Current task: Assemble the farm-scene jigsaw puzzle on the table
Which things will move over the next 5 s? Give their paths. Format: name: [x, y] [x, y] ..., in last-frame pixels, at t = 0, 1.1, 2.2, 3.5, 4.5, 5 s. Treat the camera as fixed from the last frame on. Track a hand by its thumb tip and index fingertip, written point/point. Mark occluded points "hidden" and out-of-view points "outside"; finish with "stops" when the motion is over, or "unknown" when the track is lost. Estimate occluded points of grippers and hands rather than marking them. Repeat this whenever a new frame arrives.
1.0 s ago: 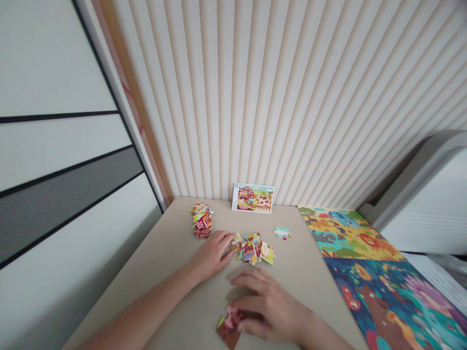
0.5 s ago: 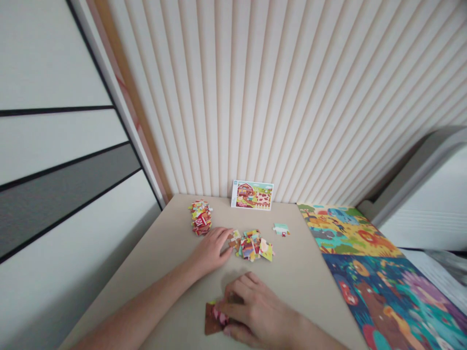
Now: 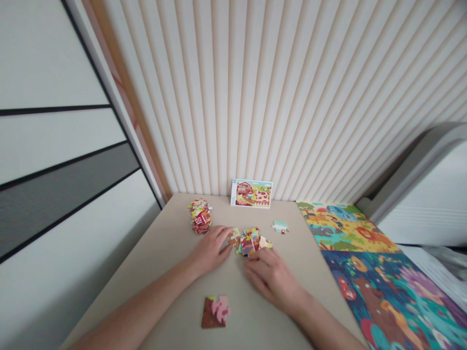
left hand: [230, 245]/[236, 230] [229, 245]/[236, 231] [230, 245]/[237, 232] [227, 231]/[226, 226] [230, 236]/[237, 236] [239, 264]/[246, 247]
right hand: [250, 275]/[243, 270] [269, 252]/[266, 236] [265, 249]/[262, 239] [260, 256]/[253, 242] [253, 274]/[243, 263] [268, 247]/[263, 230]

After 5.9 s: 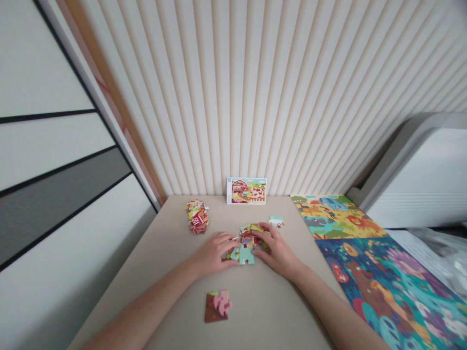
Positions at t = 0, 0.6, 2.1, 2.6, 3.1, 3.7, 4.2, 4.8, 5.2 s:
white fence corner puzzle piece: hidden hidden [250, 261] [256, 269] [305, 300] stops
brown puzzle piece with green stripe: hidden hidden hidden hidden [264, 240] [264, 240] [268, 239] [279, 227] [261, 247]
left hand: [239, 266]/[242, 249] [233, 248]/[236, 237] [234, 245]/[235, 232] [236, 248]/[238, 234] [231, 241]/[237, 231] [231, 243]/[236, 225] [232, 244]/[233, 224] [235, 249]/[237, 231] [235, 248]/[237, 231]
right hand: [257, 249]/[252, 232] [270, 239]/[263, 236] [253, 276]/[243, 269] [260, 279]/[250, 266] [312, 314]/[296, 293] [284, 256]/[278, 241] [263, 247]/[261, 227] [274, 233]/[272, 215] [260, 254]/[252, 233]

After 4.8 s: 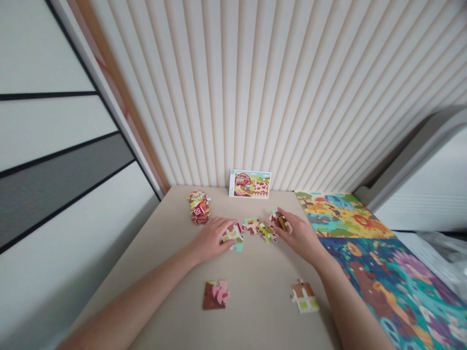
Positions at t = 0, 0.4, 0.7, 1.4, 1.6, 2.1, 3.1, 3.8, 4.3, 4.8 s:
lime green patterned puzzle piece: hidden hidden hidden hidden hidden [270, 228] [275, 254] [280, 255] stops
brown puzzle piece with green stripe: [281, 223] [262, 241] [263, 248] [263, 248] [263, 248] [263, 248] hidden hidden hidden hidden
right hand: [275, 228]/[275, 210] [260, 248]/[253, 227] [275, 229]/[271, 226] [272, 236]/[271, 230] [273, 236]/[271, 231] [274, 227]/[274, 226] [283, 256]/[283, 249] [288, 259]/[289, 251] [282, 246]/[285, 245] [275, 235]/[277, 228]

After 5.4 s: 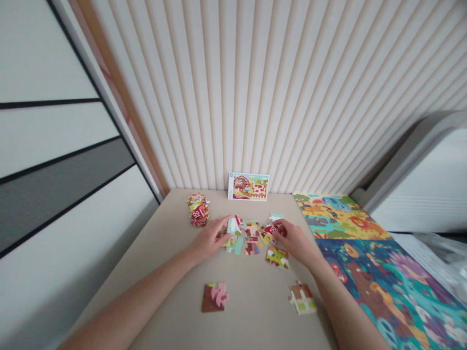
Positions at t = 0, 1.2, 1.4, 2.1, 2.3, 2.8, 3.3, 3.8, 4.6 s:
sky and barn roof puzzle piece: [234, 225] [227, 227] [228, 226] [228, 222] [227, 221] [227, 214] stops
left hand: [230, 235]/[233, 217] [221, 221]/[228, 219] [221, 221]/[229, 218] [222, 222]/[226, 219] [224, 226]/[227, 217] [221, 215]/[228, 208] [230, 228]/[232, 223] [230, 230]/[232, 228] [229, 230]/[232, 228]
right hand: [275, 232]/[273, 227] [267, 227]/[265, 226] [268, 227]/[264, 226] [267, 231]/[263, 229] [268, 233]/[263, 231] [270, 236]/[265, 234] [270, 237]/[264, 233] [273, 233]/[265, 229] [270, 228]/[266, 225]

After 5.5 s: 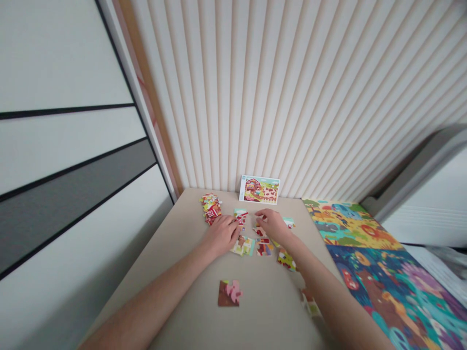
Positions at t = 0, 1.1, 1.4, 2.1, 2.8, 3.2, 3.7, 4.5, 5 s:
lime green patterned puzzle piece: [287, 261] [287, 261] [287, 261] [287, 261] [287, 261] [287, 261] [293, 265] [300, 258] [311, 254]
sky puzzle piece with red tip: hidden [262, 231] [263, 229] [266, 221] stops
red and purple farmer puzzle piece: [264, 249] [264, 249] [264, 249] [265, 250] [275, 248] [273, 252] stops
left hand: [240, 229]/[242, 227] [247, 240]/[248, 233] [246, 238]/[247, 231] [247, 238]/[247, 232] [247, 239]/[248, 232] [247, 240]/[248, 233] [244, 257]/[247, 240] [233, 250]/[244, 236] [234, 258]/[246, 249]
right hand: [257, 220]/[254, 216] [268, 237]/[264, 226] [267, 235]/[261, 224] [265, 260]/[263, 244] [279, 241]/[273, 234] [298, 247]/[293, 236] [297, 273]/[295, 255] [306, 268]/[304, 252] [312, 260]/[315, 249]

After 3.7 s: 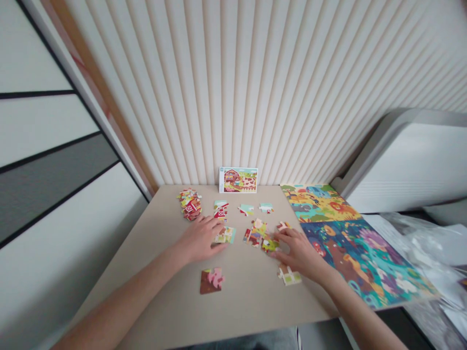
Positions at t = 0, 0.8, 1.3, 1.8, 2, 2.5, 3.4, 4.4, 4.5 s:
lime green patterned puzzle piece: [271, 245] [276, 239] [287, 233] stops
pale green and tan puzzle piece: [223, 235] [219, 235] [218, 241] [217, 241] [215, 241] [212, 241] [205, 245] stops
left hand: [225, 245]/[228, 229] [214, 241]/[224, 226] [215, 248]/[226, 237] [219, 249]/[224, 235] [216, 248]/[222, 233] [214, 250]/[219, 234] [210, 253]/[219, 236] [205, 248]/[214, 234] [205, 248]/[215, 234]
right hand: [275, 252]/[273, 236] [282, 246]/[281, 232] [288, 239]/[291, 229] [290, 238]/[288, 231] [290, 238]/[287, 233] [290, 239]/[287, 234] [259, 219]/[256, 217] [265, 229]/[263, 225] [262, 234]/[260, 228]

